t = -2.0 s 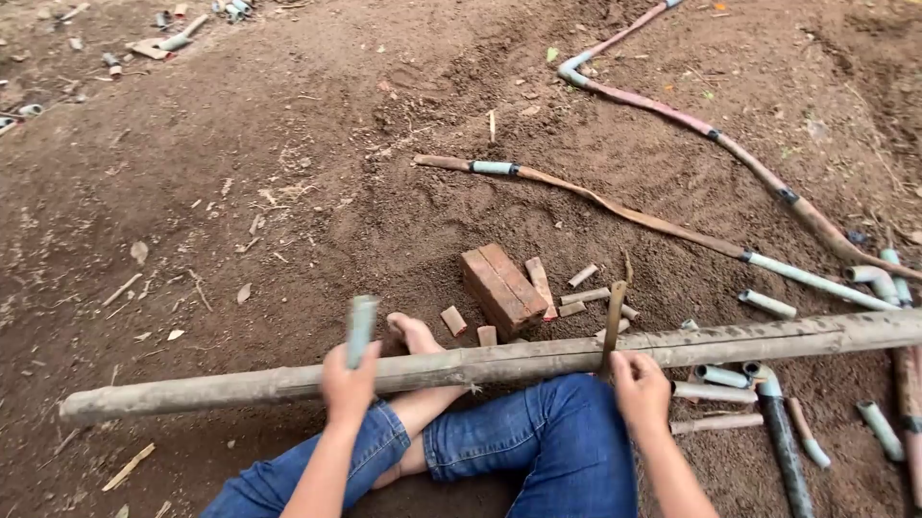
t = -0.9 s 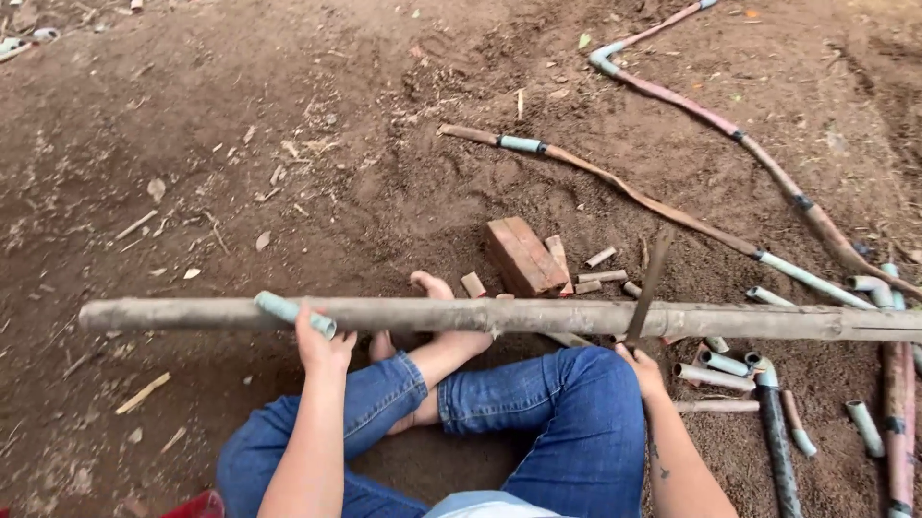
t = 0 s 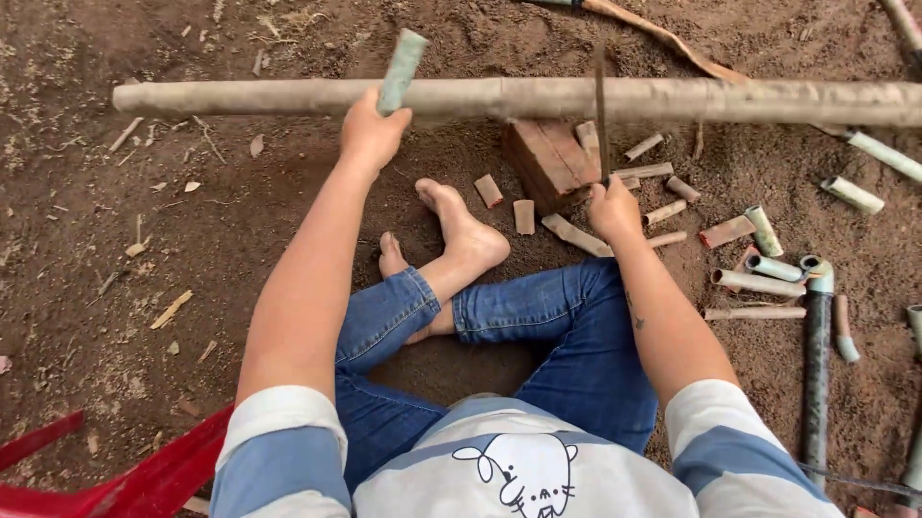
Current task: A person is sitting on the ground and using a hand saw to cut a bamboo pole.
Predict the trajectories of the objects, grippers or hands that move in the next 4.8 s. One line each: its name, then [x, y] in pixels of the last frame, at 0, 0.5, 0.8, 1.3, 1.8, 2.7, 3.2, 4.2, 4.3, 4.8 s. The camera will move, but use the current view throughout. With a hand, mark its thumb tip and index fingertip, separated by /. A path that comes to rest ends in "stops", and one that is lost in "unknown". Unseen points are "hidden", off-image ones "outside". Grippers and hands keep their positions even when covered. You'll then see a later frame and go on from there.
long bamboo pole: [504, 98] [510, 73] [510, 73] [510, 73] [510, 73] [518, 105] [517, 106] [518, 211] [517, 219] [544, 166]
hand saw with black handle: [601, 129] [603, 124] [579, 125] [472, 170] [432, 235] [440, 234] [446, 229] [435, 221] [430, 223] [432, 234]
short light-blue pipe piece: [401, 72] [455, 166] [460, 174] [421, 195] [400, 209] [411, 204] [418, 201] [415, 193] [411, 194] [411, 203]
left hand: [403, 117]/[395, 97] [458, 181]/[447, 184] [460, 192]/[448, 183] [449, 205]/[440, 215] [428, 207]/[421, 213] [438, 207]/[432, 212] [444, 205]/[439, 211] [445, 211]/[436, 213] [442, 213]/[433, 214] [437, 222]/[433, 222]
right hand: [597, 187]/[600, 185] [594, 188]/[604, 172] [580, 188]/[591, 166] [510, 239]/[502, 207] [449, 263]/[441, 236] [504, 128]/[518, 101] [513, 130]/[520, 101] [522, 229]/[521, 189] [519, 236]/[519, 196] [518, 181]/[520, 141]

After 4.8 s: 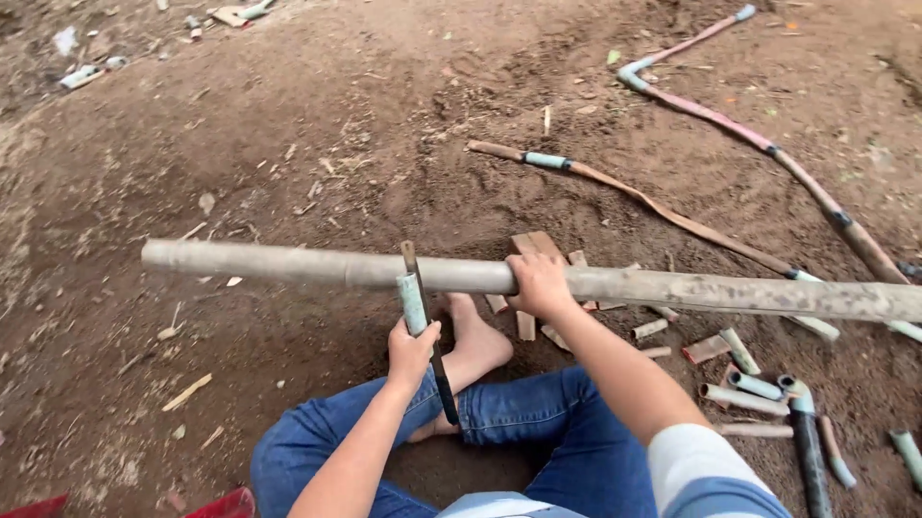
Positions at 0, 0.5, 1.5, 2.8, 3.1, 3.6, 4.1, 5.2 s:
long bamboo pole: [533, 281] [547, 289] [538, 287] [510, 271] [495, 290] [515, 286] stops
hand saw with black handle: [431, 337] [434, 340] [443, 346] [469, 307] [513, 280] [493, 284] [488, 291] [484, 286]
short light-blue pipe piece: [413, 307] [421, 310] [432, 314] [446, 272] [457, 271] [489, 269] stops
left hand: [436, 325]/[432, 326] [439, 330]/[429, 329] [450, 335]/[447, 329] [467, 300]/[447, 283] [450, 284]/[441, 281] [472, 268]/[466, 270] [471, 267]/[465, 273] [467, 262]/[461, 272]
right hand: [510, 294]/[511, 261] [501, 314]/[502, 270] [483, 313]/[487, 255] [501, 368]/[494, 357] [535, 356]/[536, 329] [526, 357]/[520, 320] [522, 376]/[514, 334] [519, 366]/[512, 328]

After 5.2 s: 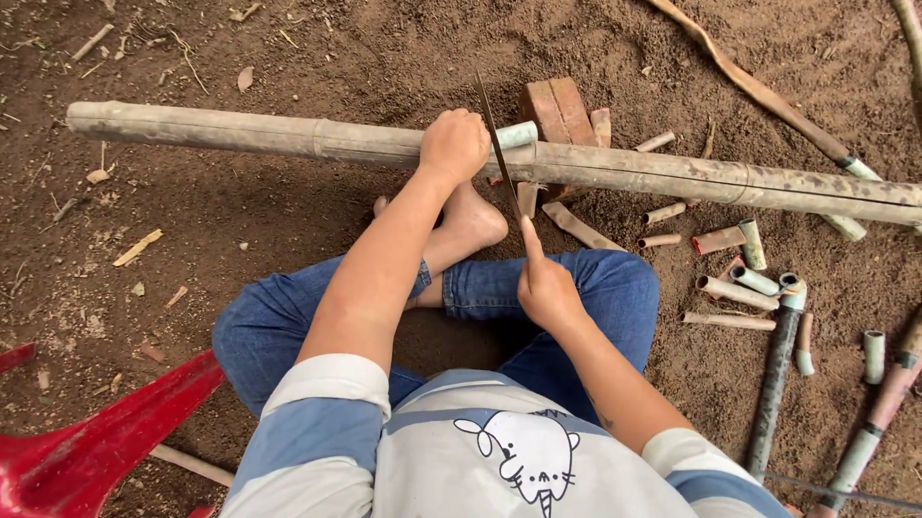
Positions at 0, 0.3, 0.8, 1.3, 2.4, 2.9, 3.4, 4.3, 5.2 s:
long bamboo pole: [533, 161] [531, 164] [535, 180] [533, 185] [537, 181] [536, 180] [537, 185] stops
hand saw with black handle: [501, 164] [487, 130] [489, 141] [486, 150] [490, 136] [491, 149] [496, 173] [491, 178] [490, 147]
short light-blue pipe piece: [507, 138] [502, 141] [503, 159] [501, 165] [506, 161] [504, 159] [506, 163] stops
left hand: [481, 128]/[470, 140] [474, 128]/[464, 140] [475, 149]/[464, 158] [473, 155]/[464, 165] [478, 150]/[468, 157] [477, 150]/[467, 159] [477, 154]/[467, 162] [471, 155]/[463, 167] [478, 158]/[468, 165]
right hand: [530, 263]/[528, 219] [512, 228]/[510, 180] [514, 238]/[509, 190] [502, 249]/[511, 196] [502, 252]/[517, 191] [504, 262]/[521, 204] [501, 289]/[519, 234] [489, 291]/[513, 229] [484, 257]/[509, 203]

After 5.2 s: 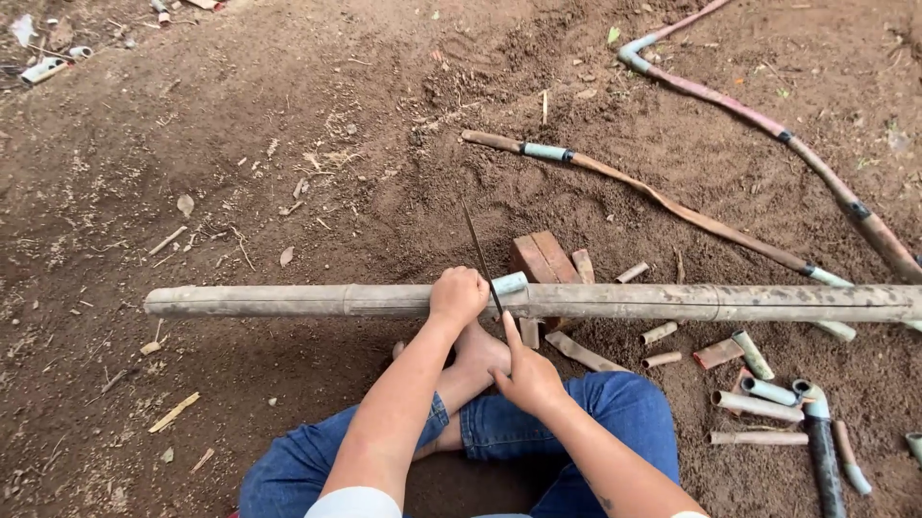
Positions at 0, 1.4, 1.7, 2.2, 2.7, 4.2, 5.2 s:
hand saw with black handle: [486, 270] [491, 287] [482, 271] [488, 275] [503, 307] [497, 305] [489, 284]
right hand: [494, 366]/[510, 315] [503, 395]/[520, 333] [495, 366]/[509, 313] [500, 378]/[516, 316] [511, 404]/[528, 341] [516, 410]/[530, 352] [506, 386]/[519, 329]

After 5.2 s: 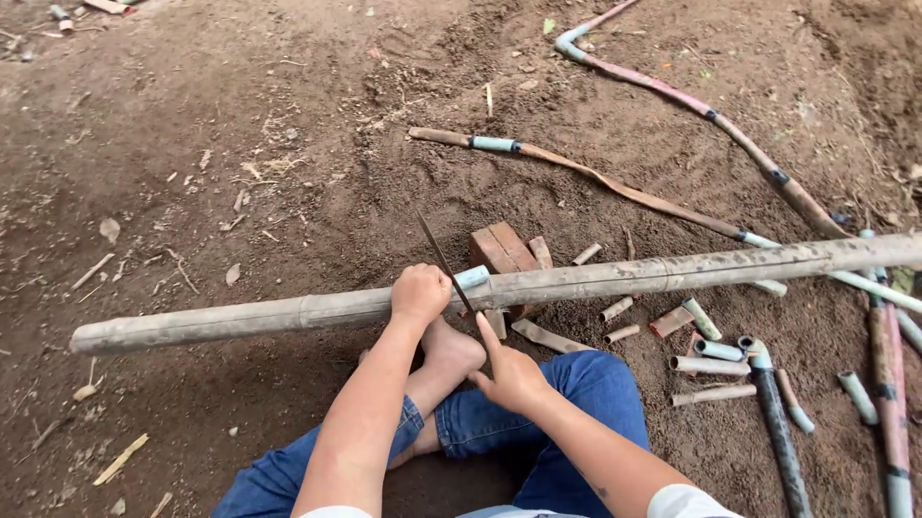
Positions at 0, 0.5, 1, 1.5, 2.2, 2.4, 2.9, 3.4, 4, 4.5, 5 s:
hand saw with black handle: [451, 276] [445, 264] [443, 268] [446, 270] [443, 262] [458, 291] [457, 289] [452, 285] [461, 293] [458, 288] [454, 286]
right hand: [476, 374]/[483, 318] [461, 361]/[474, 303] [462, 362]/[472, 307] [465, 355]/[475, 302] [456, 353]/[471, 298] [477, 389]/[490, 336] [475, 384]/[487, 333] [469, 379]/[481, 325] [479, 393]/[492, 331] [476, 388]/[491, 327] [470, 389]/[485, 328]

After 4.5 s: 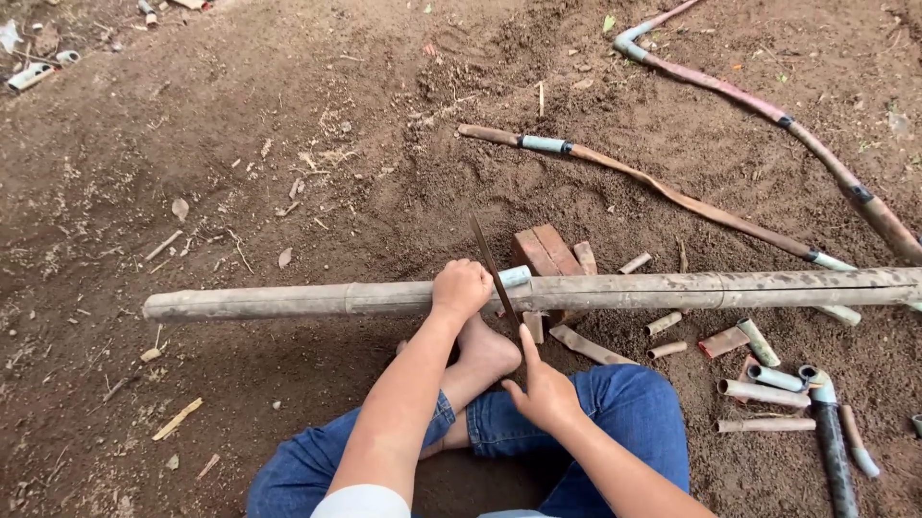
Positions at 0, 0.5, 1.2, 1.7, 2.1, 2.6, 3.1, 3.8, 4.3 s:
hand saw with black handle: [498, 285] [495, 282] [503, 307] [502, 303] [495, 277] [490, 268] [489, 265] [497, 283] [493, 277]
right hand: [510, 386]/[529, 327] [503, 387]/[523, 327] [503, 407]/[525, 349] [507, 405]/[527, 350] [502, 382]/[521, 322] [499, 360]/[517, 307] [498, 355]/[515, 303] [507, 393]/[526, 332] [506, 385]/[523, 322]

